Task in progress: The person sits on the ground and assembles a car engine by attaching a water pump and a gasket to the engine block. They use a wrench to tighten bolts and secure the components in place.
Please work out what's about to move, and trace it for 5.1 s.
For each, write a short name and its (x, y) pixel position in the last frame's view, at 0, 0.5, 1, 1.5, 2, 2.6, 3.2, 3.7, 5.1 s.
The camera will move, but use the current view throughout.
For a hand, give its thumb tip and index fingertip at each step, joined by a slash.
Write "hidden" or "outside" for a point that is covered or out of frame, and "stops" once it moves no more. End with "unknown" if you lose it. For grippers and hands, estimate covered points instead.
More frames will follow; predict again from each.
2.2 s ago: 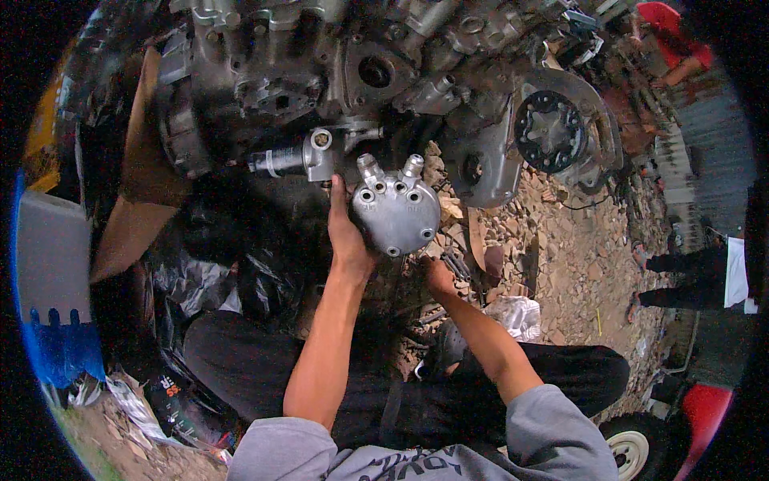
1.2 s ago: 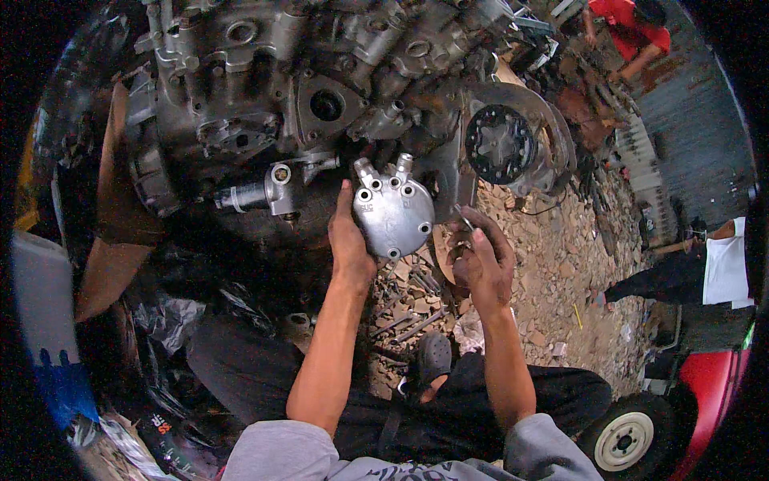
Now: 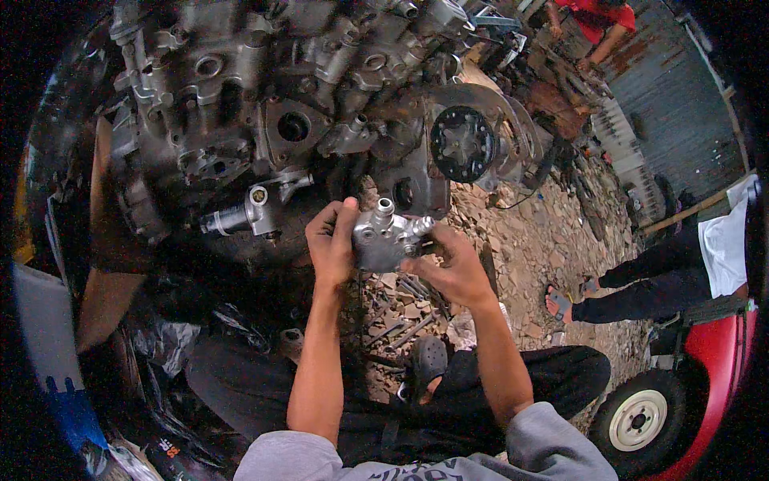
silver round pump cover with two ports: (384, 238) (414, 194) (426, 161) (445, 160) (450, 148) (455, 148) (446, 147) (450, 146) (452, 146)
left hand: (349, 199)/(353, 223) (426, 231)/(366, 179) (432, 203)/(422, 113) (449, 203)/(447, 123) (448, 198)/(448, 132) (451, 189)/(439, 144) (442, 193)/(422, 143) (445, 188)/(434, 138) (448, 189)/(432, 137)
right hand: (401, 266)/(410, 230) (423, 231)/(442, 194) (425, 209)/(456, 168) (434, 227)/(467, 184) (446, 224)/(468, 183) (479, 191)/(492, 179) (466, 187)/(481, 185) (466, 189)/(484, 184) (470, 190)/(486, 178)

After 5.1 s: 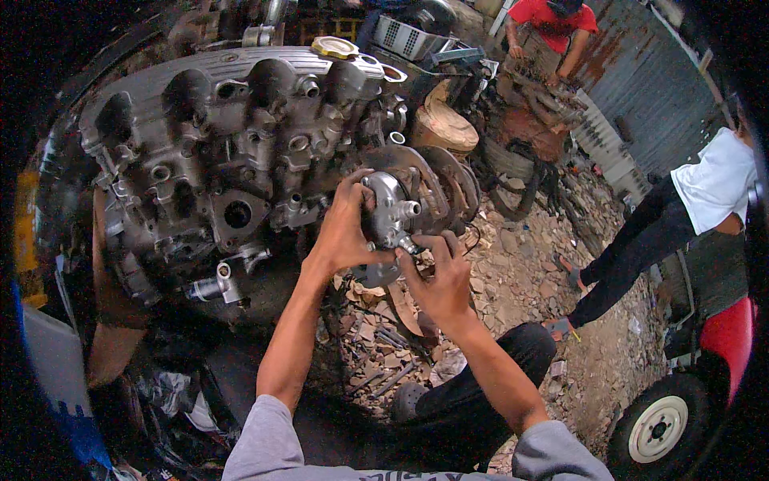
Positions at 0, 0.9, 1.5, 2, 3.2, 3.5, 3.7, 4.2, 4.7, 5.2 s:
silver round pump cover with two ports: (386, 210) (379, 215) (380, 214) (382, 214) (327, 220) (314, 229) (312, 230) (323, 229) (316, 218) (376, 293)
left hand: (390, 251)/(366, 204) (380, 256)/(359, 205) (383, 256)/(359, 205) (384, 255)/(357, 206) (334, 264)/(305, 188) (319, 262)/(298, 191) (317, 261)/(300, 193) (299, 251)/(304, 201) (300, 245)/(305, 208) (382, 324)/(350, 281)
right hand: (404, 253)/(419, 239) (399, 261)/(411, 247) (397, 262)/(411, 246) (399, 260)/(414, 242) (408, 273)/(416, 256) (408, 272)/(415, 258) (408, 271)/(414, 259) (408, 275)/(414, 262) (411, 264)/(416, 252) (370, 327)/(394, 279)

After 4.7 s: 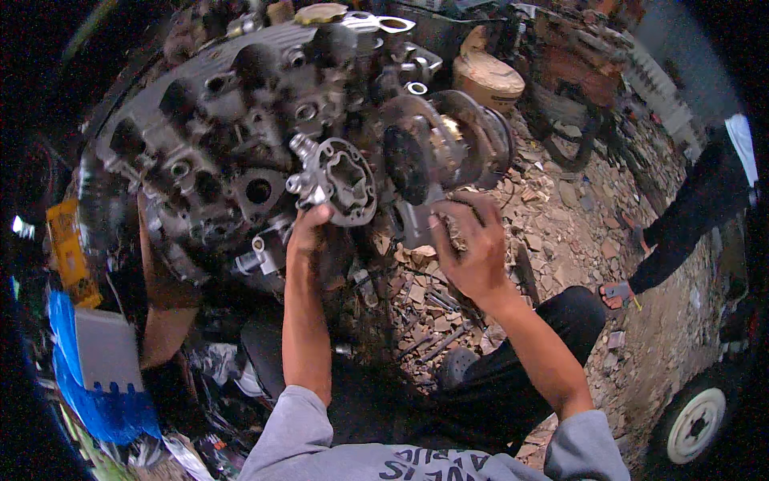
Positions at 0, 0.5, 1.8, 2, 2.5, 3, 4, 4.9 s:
silver round pump cover with two ports: (341, 182) (408, 255) (475, 296) (475, 296) (469, 293) (378, 235) (331, 238) (341, 206)
left hand: (322, 211)/(333, 173) (416, 287)/(382, 243) (419, 174)/(404, 170) (418, 173)/(404, 171) (423, 180)/(396, 168) (399, 276)/(346, 191) (370, 269)/(349, 226) (387, 236)/(310, 179)
right hand: (437, 222)/(440, 208) (398, 291)/(428, 239) (488, 292)/(497, 272) (488, 294)/(499, 272) (478, 298)/(496, 267) (369, 268)/(380, 207) (375, 276)/(410, 241) (389, 264)/(383, 255)

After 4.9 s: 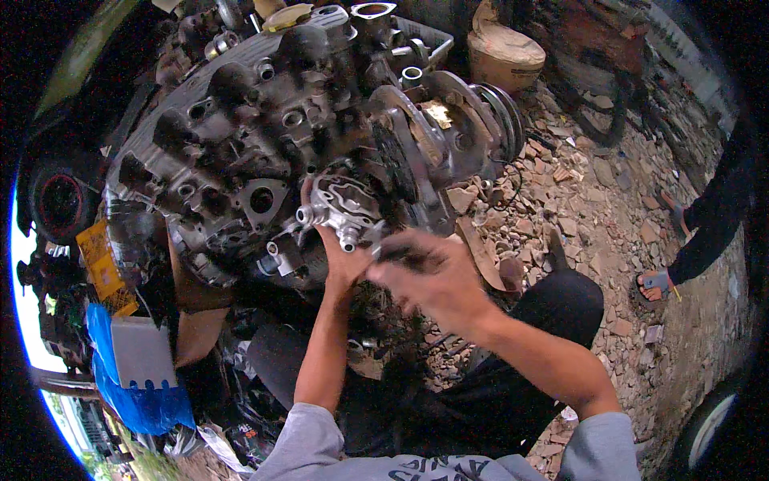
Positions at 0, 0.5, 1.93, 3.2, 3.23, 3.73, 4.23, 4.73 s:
silver round pump cover with two ports: (342, 207) (364, 178) (390, 163) (401, 160) (400, 161) (400, 162) (391, 161) (390, 154)
steel bolt: hidden (509, 151) (492, 161) (445, 197) (444, 198) (424, 188) (406, 180) hidden
left hand: (390, 235)/(312, 182) (398, 226)/(338, 132) (410, 216)/(378, 120) (431, 209)/(385, 142) (430, 209)/(386, 146) (416, 214)/(420, 202) (402, 194)/(396, 185) (392, 202)/(397, 169)
right hand: (376, 272)/(375, 260) (495, 172)/(495, 165) (481, 186)/(484, 172) (434, 201)/(438, 186) (438, 200)/(442, 184) (422, 230)/(432, 220) (424, 216)/(420, 190) (431, 200)/(418, 178)

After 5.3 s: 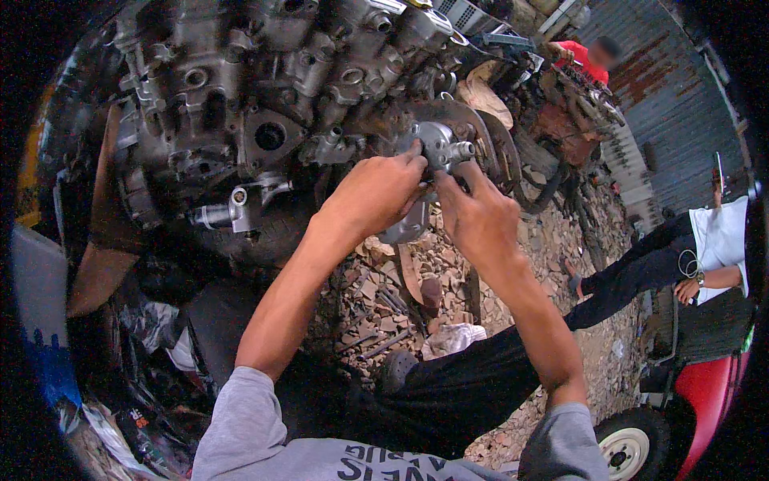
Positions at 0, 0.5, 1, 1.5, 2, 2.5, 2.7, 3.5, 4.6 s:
left hand: (411, 187)/(415, 162) (412, 187)/(408, 175) (422, 191)/(424, 166) (434, 194)/(427, 159) (418, 191)/(411, 173) (417, 180)/(408, 173) (419, 182)/(406, 181) (409, 172)/(399, 172) (422, 186)/(406, 175)
right hand: (449, 198)/(442, 176) (450, 190)/(453, 160) (453, 195)/(461, 166) (459, 201)/(466, 174) (485, 201)/(491, 176) (470, 204)/(475, 181) (465, 205)/(471, 191) (456, 206)/(462, 203) (463, 202)/(470, 196)

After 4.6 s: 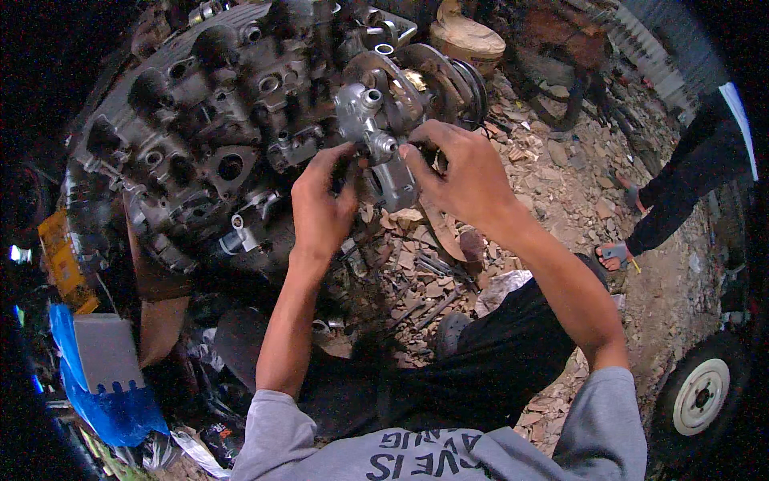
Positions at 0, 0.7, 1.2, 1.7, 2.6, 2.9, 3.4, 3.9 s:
left hand: (360, 154)/(349, 148) (350, 165)/(342, 154) (348, 157)/(337, 163) (370, 167)/(340, 104) (388, 170)/(354, 96) (387, 169)/(357, 93) (384, 170)/(355, 89) (382, 168)/(349, 86)
right hand: (408, 152)/(420, 141) (410, 126)/(416, 119) (403, 131)/(414, 127) (413, 124)/(419, 115) (388, 154)/(368, 134) (387, 156)/(380, 140) (385, 159)/(382, 136) (390, 160)/(375, 131)

